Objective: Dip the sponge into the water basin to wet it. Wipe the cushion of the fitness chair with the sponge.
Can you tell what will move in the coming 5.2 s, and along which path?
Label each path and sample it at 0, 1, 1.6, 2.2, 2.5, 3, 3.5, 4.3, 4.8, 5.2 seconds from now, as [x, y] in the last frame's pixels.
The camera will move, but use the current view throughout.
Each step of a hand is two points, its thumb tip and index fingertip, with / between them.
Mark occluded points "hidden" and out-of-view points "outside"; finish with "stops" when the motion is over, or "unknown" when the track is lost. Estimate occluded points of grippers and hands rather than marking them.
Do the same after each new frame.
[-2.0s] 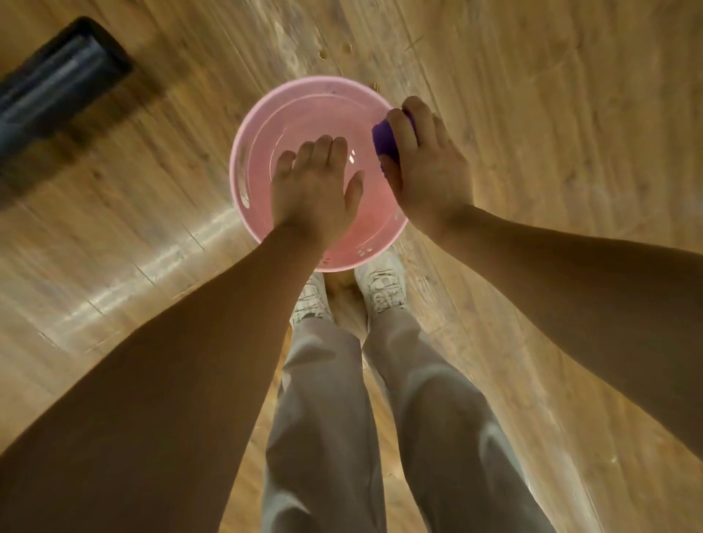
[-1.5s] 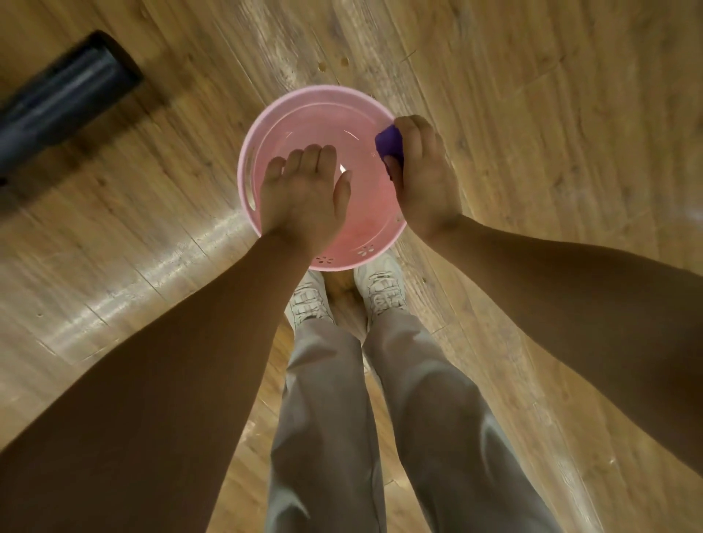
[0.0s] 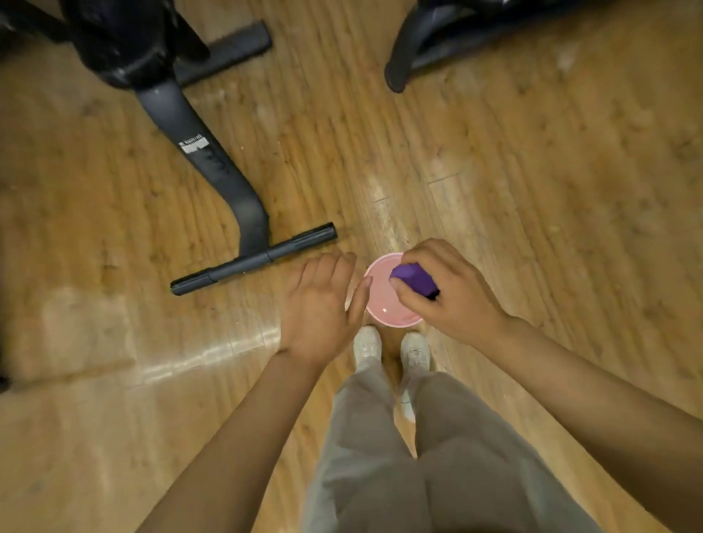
purple sponge: [414, 280] outside outside outside outside outside outside outside outside outside
left hand: [363, 275]/[347, 258] outside outside outside outside outside outside outside [63, 18]/[64, 11] [65, 16]/[63, 5]
right hand: [395, 277]/[402, 268] outside outside outside outside outside outside outside outside outside

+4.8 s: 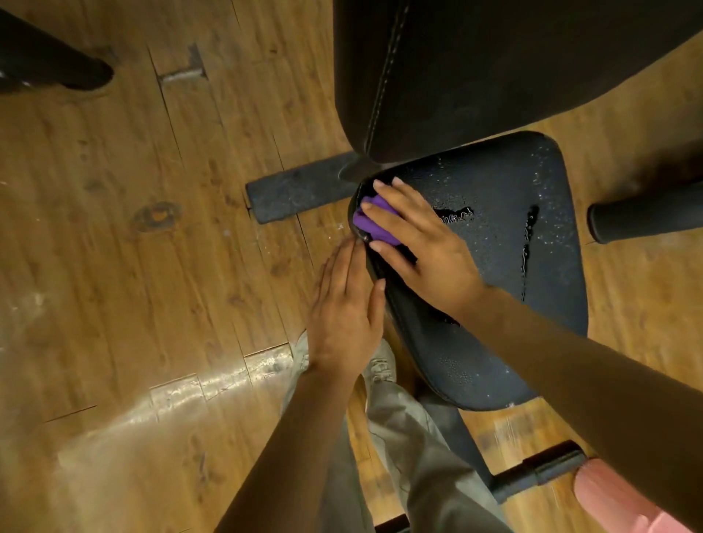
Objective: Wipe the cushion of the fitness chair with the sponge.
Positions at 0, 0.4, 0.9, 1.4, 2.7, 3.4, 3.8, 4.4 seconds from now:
purple sponge: [378, 221] [374, 204] [379, 182] [402, 180] [408, 252] [428, 184] [425, 168] [474, 151]
left hand: [375, 276]/[354, 243] [381, 274]/[355, 233] [381, 276]/[355, 233] [381, 274]/[360, 228] [384, 272]/[364, 227] [387, 269]/[365, 226] [385, 269]/[364, 227] [384, 261]/[364, 219]
right hand: [375, 238]/[368, 199] [380, 216]/[372, 188] [388, 194]/[381, 168] [411, 190]/[409, 159] [409, 273]/[400, 230] [403, 219]/[422, 176] [429, 179]/[425, 153] [478, 162]/[480, 135]

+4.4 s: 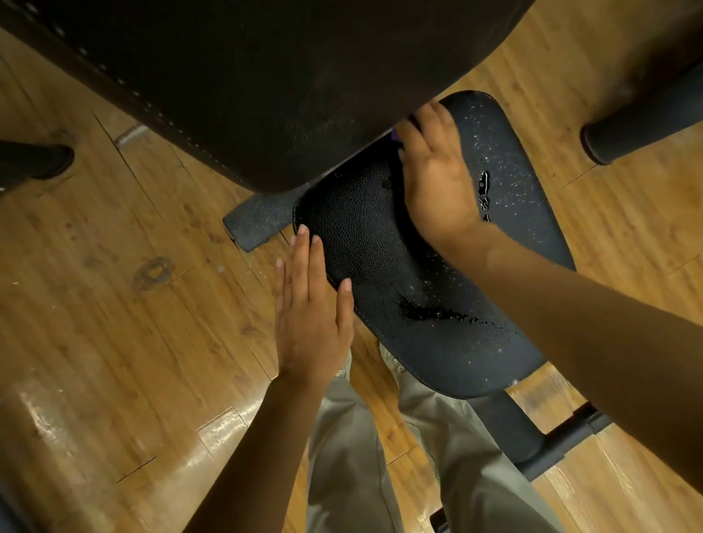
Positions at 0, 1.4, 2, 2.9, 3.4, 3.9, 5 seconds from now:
purple sponge: [401, 134] [448, 110] [457, 111] [483, 117] [462, 90] [511, 182] [516, 177]
left hand: [341, 276]/[311, 238] [368, 250]/[339, 212] [367, 249]/[338, 211] [369, 249]/[336, 214] [370, 249]/[337, 214] [370, 249]/[335, 215] [379, 251]/[359, 213]
right hand: [408, 145]/[403, 115] [449, 134]/[446, 104] [460, 131]/[457, 94] [481, 140]/[485, 109] [460, 109]/[462, 78] [502, 206]/[504, 168] [509, 201]/[512, 168]

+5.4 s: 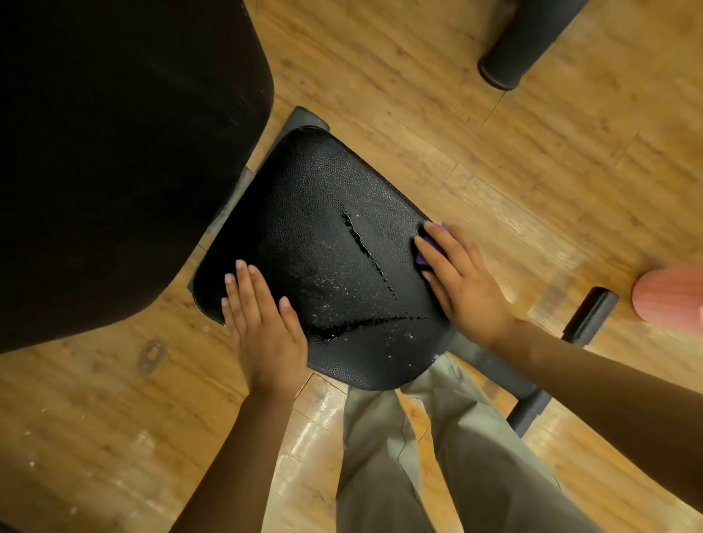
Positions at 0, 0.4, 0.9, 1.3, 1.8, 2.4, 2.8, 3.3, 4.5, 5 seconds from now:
purple sponge: [432, 246] [411, 223] [429, 242] [425, 251] [379, 218] [403, 276] [332, 179] [404, 290] [313, 222] [361, 311]
left hand: [277, 297]/[247, 269] [283, 298]/[247, 268] [298, 303]/[267, 268] [299, 302]/[267, 268] [299, 300]/[267, 266] [296, 297]/[266, 267] [295, 298]/[267, 266] [296, 299]/[267, 265] [290, 302]/[265, 267] [286, 305]/[264, 270]
right hand: [425, 266]/[421, 236] [410, 242]/[409, 210] [424, 254]/[424, 227] [421, 275]/[419, 245] [372, 236]/[368, 207] [397, 295]/[391, 268] [329, 208]/[322, 180] [396, 311]/[384, 284] [313, 244]/[299, 222] [363, 338]/[344, 323]

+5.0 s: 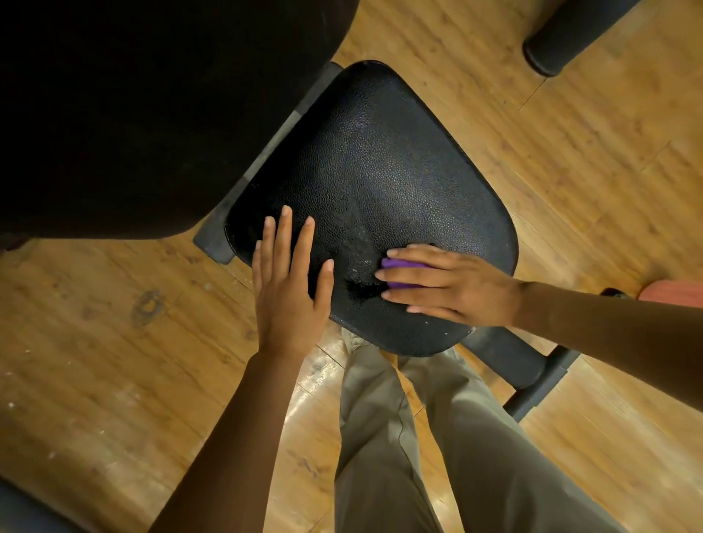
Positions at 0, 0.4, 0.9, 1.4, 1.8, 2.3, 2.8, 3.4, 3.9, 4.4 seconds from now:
purple sponge: [403, 273] [353, 155] [356, 270] [338, 282] [334, 238] [321, 293] [304, 290] [315, 284] [386, 313] [427, 319]
left hand: [325, 256]/[304, 217] [323, 255]/[291, 215] [298, 265]/[275, 225] [286, 269]/[277, 227] [280, 275]/[279, 233] [271, 276]/[279, 237] [266, 276]/[274, 238] [287, 281]/[274, 238] [316, 286]/[277, 237] [313, 291]/[329, 262]
right hand: [403, 300]/[383, 284] [344, 169]/[341, 125] [357, 278]/[338, 265] [343, 294]/[327, 272] [333, 251]/[328, 224] [324, 306]/[314, 278] [306, 302]/[301, 273] [307, 296]/[314, 263] [380, 319]/[388, 292] [422, 328]/[429, 299]

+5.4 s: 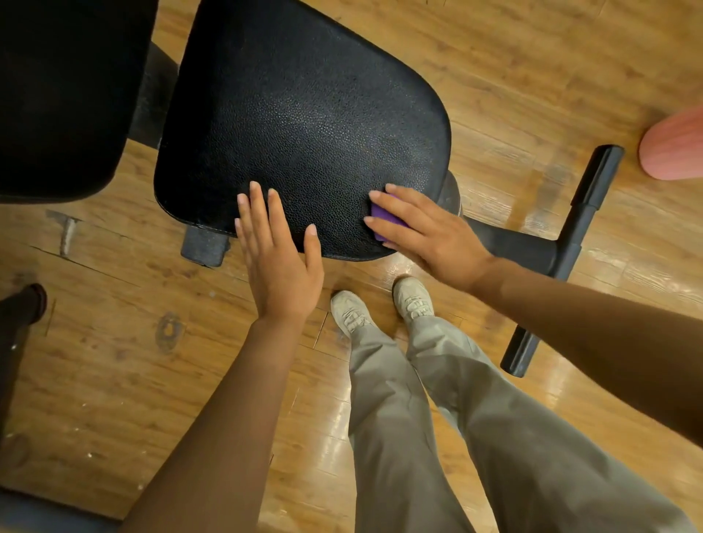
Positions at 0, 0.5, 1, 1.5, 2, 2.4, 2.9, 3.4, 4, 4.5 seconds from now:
purple sponge: [387, 220] [379, 229] [379, 182] [306, 239] [252, 240] [212, 238] [215, 229] [241, 228] [203, 230] hidden
left hand: [306, 223]/[268, 191] [307, 223]/[267, 191] [297, 235]/[271, 193] [260, 243]/[252, 202] [234, 244]/[214, 197] [213, 223]/[167, 186] [177, 213]/[156, 183] [184, 208]/[154, 188] [182, 211]/[153, 186] [188, 205]/[155, 184]
right hand: [386, 233]/[371, 212] [376, 246]/[363, 221] [370, 196]/[371, 171] [296, 252]/[297, 228] [248, 255]/[243, 225] [213, 239]/[201, 225] [230, 222]/[201, 228] [258, 222]/[219, 228] [210, 222]/[183, 223] [183, 215]/[163, 212]

